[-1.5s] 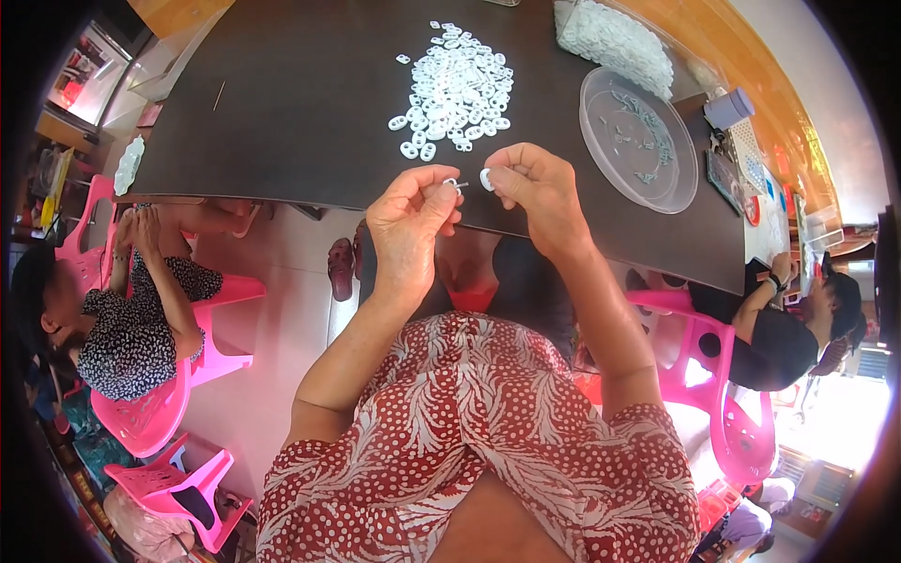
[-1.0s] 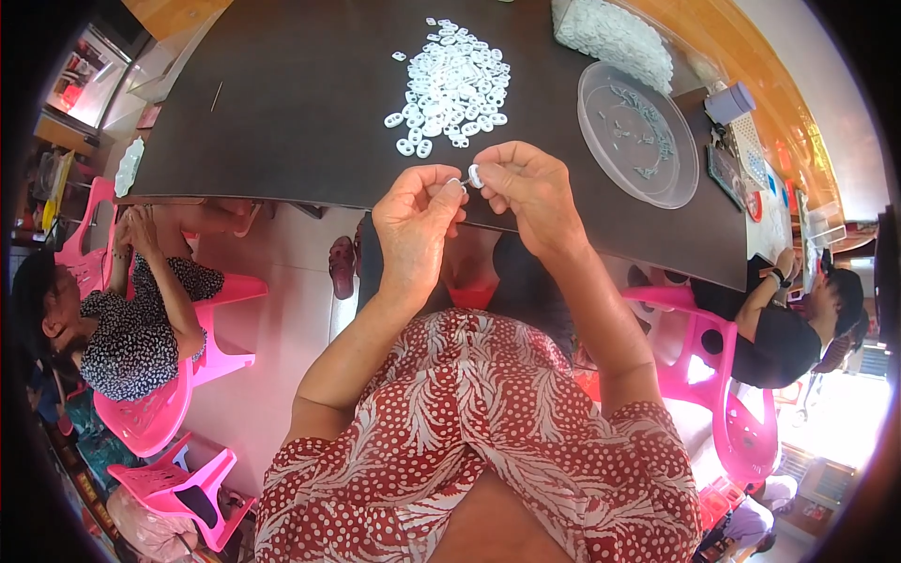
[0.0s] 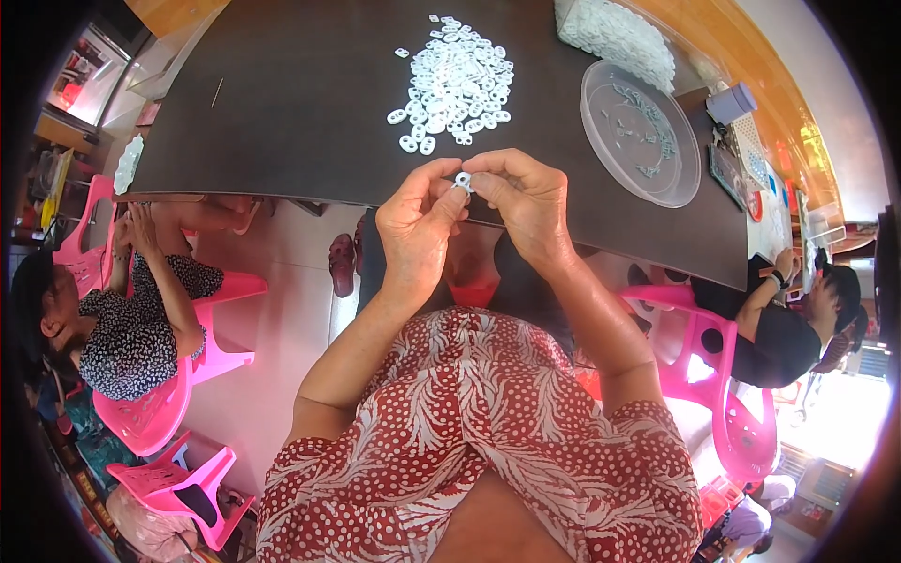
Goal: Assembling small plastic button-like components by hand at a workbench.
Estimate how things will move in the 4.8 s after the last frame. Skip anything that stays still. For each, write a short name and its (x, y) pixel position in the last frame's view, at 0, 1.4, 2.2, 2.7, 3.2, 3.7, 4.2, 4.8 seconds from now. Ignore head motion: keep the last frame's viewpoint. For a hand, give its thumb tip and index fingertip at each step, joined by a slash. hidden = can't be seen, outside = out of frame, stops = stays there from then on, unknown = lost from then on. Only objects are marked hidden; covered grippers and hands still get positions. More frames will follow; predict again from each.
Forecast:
white oval two-hole plastic shell: (463, 180) (466, 188) (460, 189) (449, 192) (450, 196) (447, 193) (452, 194) (444, 197)
small white plastic insert with spring: (462, 190) (465, 202) (460, 201) (453, 205) stops
right hand: (478, 179)/(472, 170) (480, 197)/(477, 185) (463, 215)/(472, 186) (456, 217)/(466, 189) (464, 198)/(463, 189) (454, 209)/(458, 191) (456, 220)/(462, 191) (453, 218)/(456, 190)

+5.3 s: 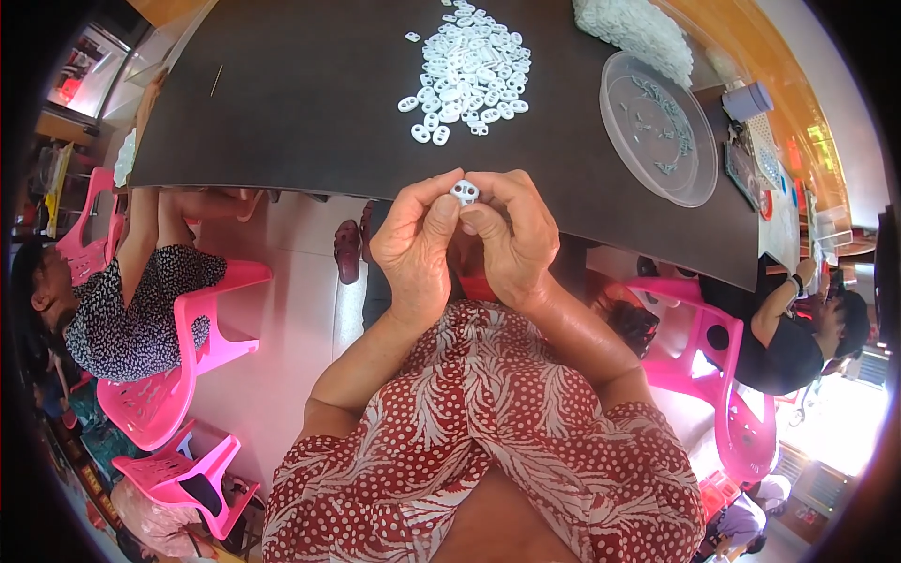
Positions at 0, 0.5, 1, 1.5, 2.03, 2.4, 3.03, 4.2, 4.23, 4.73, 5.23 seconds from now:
white oval two-hole plastic shell: (465, 190) (464, 190) (473, 184) (705, 5) hidden hidden hidden hidden hidden hidden hidden
small white plastic insert: (412, 37) (412, 37) (412, 37) (412, 37) (412, 37) (410, 37) hidden (542, 171) stops
left hand: (448, 200)/(456, 178) (452, 197)/(458, 177) (451, 187)/(464, 166) (435, 180)/(431, 159) (395, 40)/(402, 27) (402, 44)/(403, 37) (399, 53)/(395, 45) (537, 179)/(546, 169) (535, 177)/(542, 167) stops
right hand: (463, 212)/(474, 183) (466, 204)/(476, 180) (475, 194)/(486, 174) (703, 7)/(707, 5) (813, 211)/(824, 167) unknown

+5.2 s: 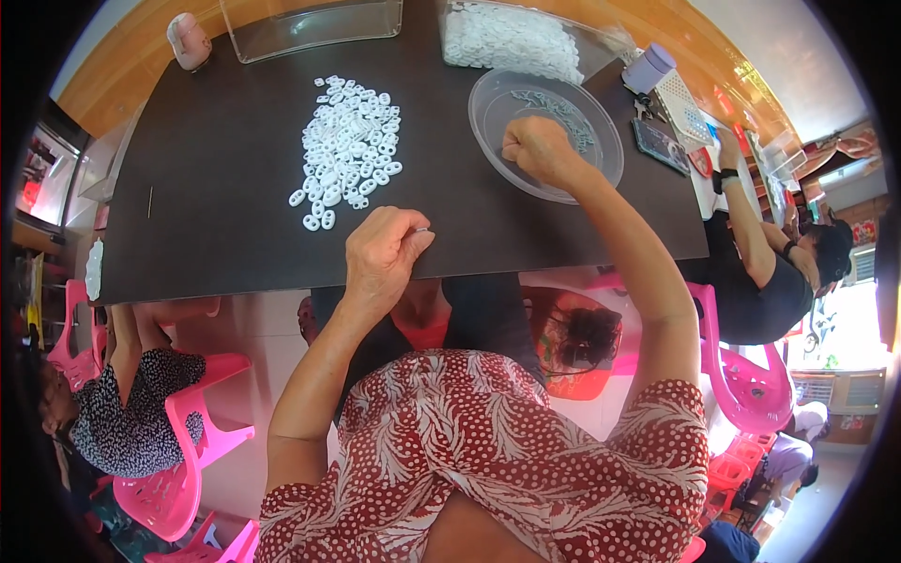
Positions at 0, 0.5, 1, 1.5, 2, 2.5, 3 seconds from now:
small white plastic insert: (422, 229) (420, 233) (407, 233) (393, 233) (379, 252) (377, 259) (356, 257)
tiny metal spring: hidden hidden hidden (422, 229) (402, 245) (397, 252) hidden
left hand: (426, 236)/(420, 227) (424, 235)/(416, 228) (410, 220)/(406, 220) (402, 234)/(400, 216) (395, 250)/(393, 232) (392, 256)/(389, 247) (377, 256)/(374, 239)
right hand: (512, 149)/(516, 151) (531, 158)/(528, 153) (534, 159)/(536, 158) (436, 232)/(432, 219) (410, 244)/(412, 236) (402, 251)/(401, 238) (391, 246)/(387, 240)

